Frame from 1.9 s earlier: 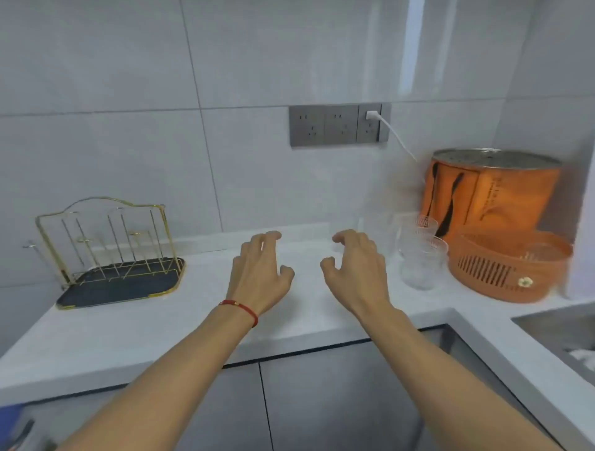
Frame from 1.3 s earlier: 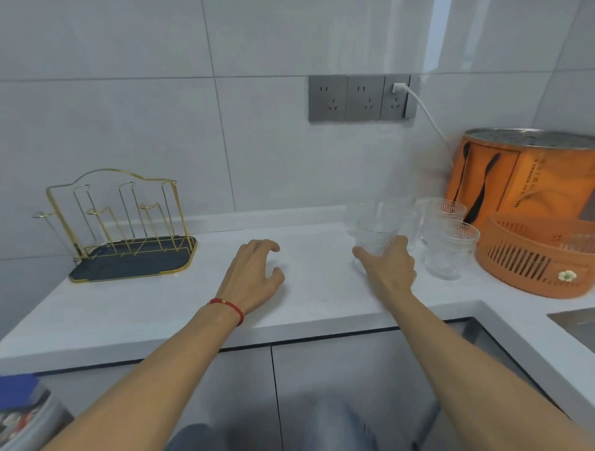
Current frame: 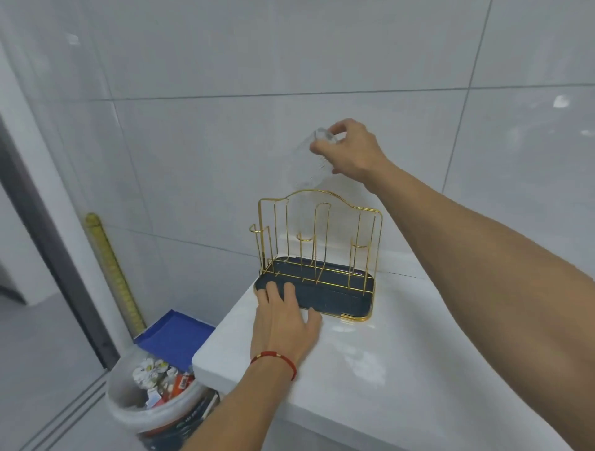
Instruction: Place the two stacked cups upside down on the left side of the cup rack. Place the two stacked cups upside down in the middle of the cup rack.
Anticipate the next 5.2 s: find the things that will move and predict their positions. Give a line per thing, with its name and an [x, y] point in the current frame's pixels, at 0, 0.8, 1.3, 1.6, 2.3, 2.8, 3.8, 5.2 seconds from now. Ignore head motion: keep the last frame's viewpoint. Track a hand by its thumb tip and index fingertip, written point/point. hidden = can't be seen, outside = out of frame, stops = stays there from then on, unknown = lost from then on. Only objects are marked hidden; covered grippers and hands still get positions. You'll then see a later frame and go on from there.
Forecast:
clear ribbed glass cup: [311, 158] [285, 222] stops
clear ribbed glass cup: outside outside outside outside outside [518, 328] [356, 169] [324, 228]
left hand: [311, 306]/[292, 292] [311, 305]/[292, 291] [320, 318]/[310, 312] [478, 352]/[467, 334] [530, 369]/[507, 341] [539, 341]/[465, 290] [334, 315]/[315, 295] [439, 344]/[428, 325]
right hand: [313, 144]/[328, 135] [277, 200]/[278, 190] [470, 229]/[458, 229] outside outside [512, 366]/[532, 315] [348, 165]/[366, 133] [531, 329]/[515, 314]

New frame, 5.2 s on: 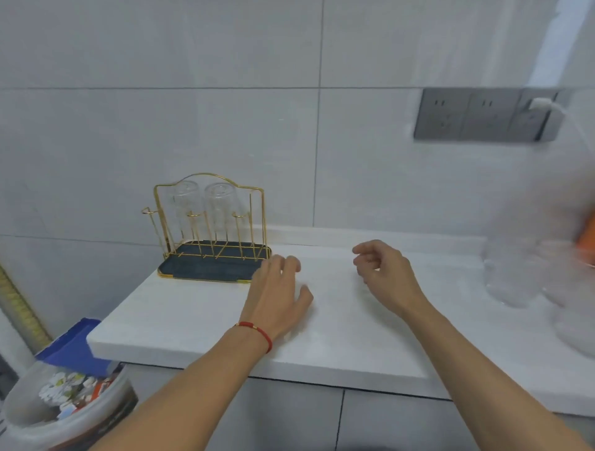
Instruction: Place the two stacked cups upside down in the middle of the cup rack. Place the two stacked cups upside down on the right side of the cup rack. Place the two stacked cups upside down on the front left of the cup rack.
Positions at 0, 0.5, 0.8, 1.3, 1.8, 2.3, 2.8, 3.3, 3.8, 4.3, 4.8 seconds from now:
clear ribbed glass cup: [578, 321] [578, 321] outside [458, 299] [313, 259] [291, 161] [261, 192] [258, 206] stops
clear ribbed glass cup: [514, 277] [514, 277] [514, 277] [514, 277] [514, 277] [514, 277] [514, 277] [514, 277] [514, 277] [514, 277] [472, 265]
left hand: [302, 285]/[296, 273] [423, 317]/[416, 294] [425, 318]/[417, 288] [458, 316]/[414, 265] [284, 256]/[278, 244] [251, 282]/[238, 273] [252, 282]/[239, 274] [249, 281]/[237, 276] [266, 292]/[262, 280] [411, 308]/[407, 292] [426, 311]/[409, 273]
right hand: [364, 264]/[354, 255] [554, 321]/[591, 300] [560, 310]/outside [442, 329]/[461, 276] [324, 257]/[331, 248] [284, 160]/[297, 135] [256, 196]/[260, 169] [259, 213]/[257, 173] [412, 288]/[401, 268] [490, 279]/[565, 274] [450, 280]/[495, 248]

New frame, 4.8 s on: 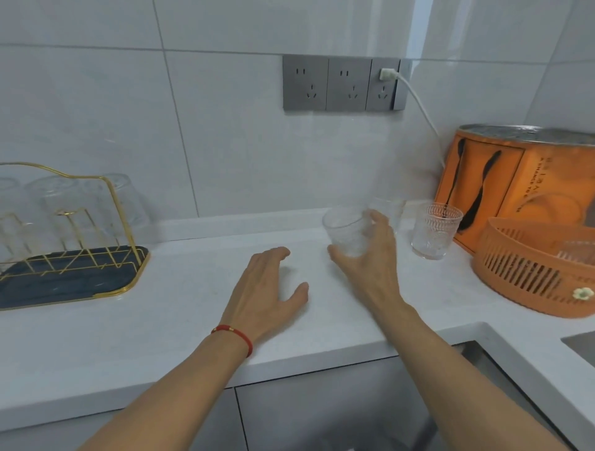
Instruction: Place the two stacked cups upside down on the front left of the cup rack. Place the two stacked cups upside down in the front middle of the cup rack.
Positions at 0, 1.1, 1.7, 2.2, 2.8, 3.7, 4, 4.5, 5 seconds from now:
clear ribbed glass cup: [350, 232] [25, 220] outside outside stops
clear ribbed glass cup: [386, 210] [386, 210] [386, 210] [386, 210] [386, 210] [373, 209] [319, 228] [187, 262] outside
left hand: [305, 286]/[290, 250] [59, 316]/[55, 296] [58, 312]/[64, 294] [59, 311]/[64, 294] [178, 288]/[177, 271] [283, 270]/[274, 246] [287, 269]/[268, 238] [165, 246]/[181, 246] [98, 312]/[93, 288]
right hand: [330, 250]/[365, 213] outside/[13, 168] outside outside [305, 252]/[305, 234] [356, 222]/[390, 221] [304, 249]/[334, 231] [195, 250]/[195, 255] outside

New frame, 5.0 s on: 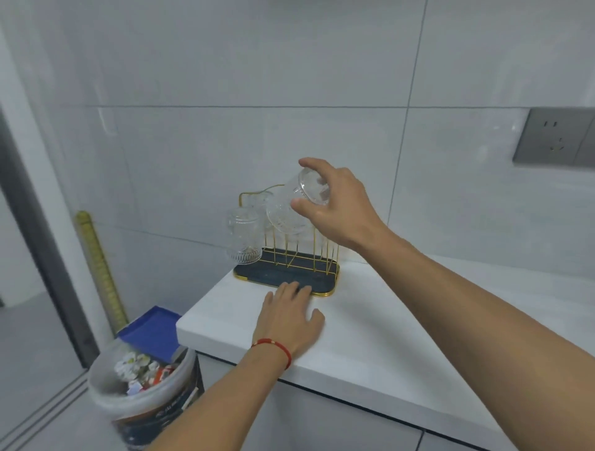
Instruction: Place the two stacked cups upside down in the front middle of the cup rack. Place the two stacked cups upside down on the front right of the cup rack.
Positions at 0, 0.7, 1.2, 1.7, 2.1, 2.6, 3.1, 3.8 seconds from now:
clear ribbed glass cup: [297, 199] [276, 237] [274, 240] stops
clear ribbed glass cup: outside outside outside outside outside outside [417, 293] [321, 222]
left hand: [317, 307]/[308, 285] [314, 308]/[307, 288] [316, 308]/[309, 286] [401, 316]/[395, 293] [555, 359]/[535, 321] [562, 352]/[532, 304] [419, 283]/[396, 258] [332, 316]/[324, 292]
right hand: [294, 201]/[301, 161] [263, 229]/[265, 201] [270, 226]/[274, 201] [504, 315]/[499, 297] outside outside [447, 280]/[430, 268] [309, 215]/[320, 188]

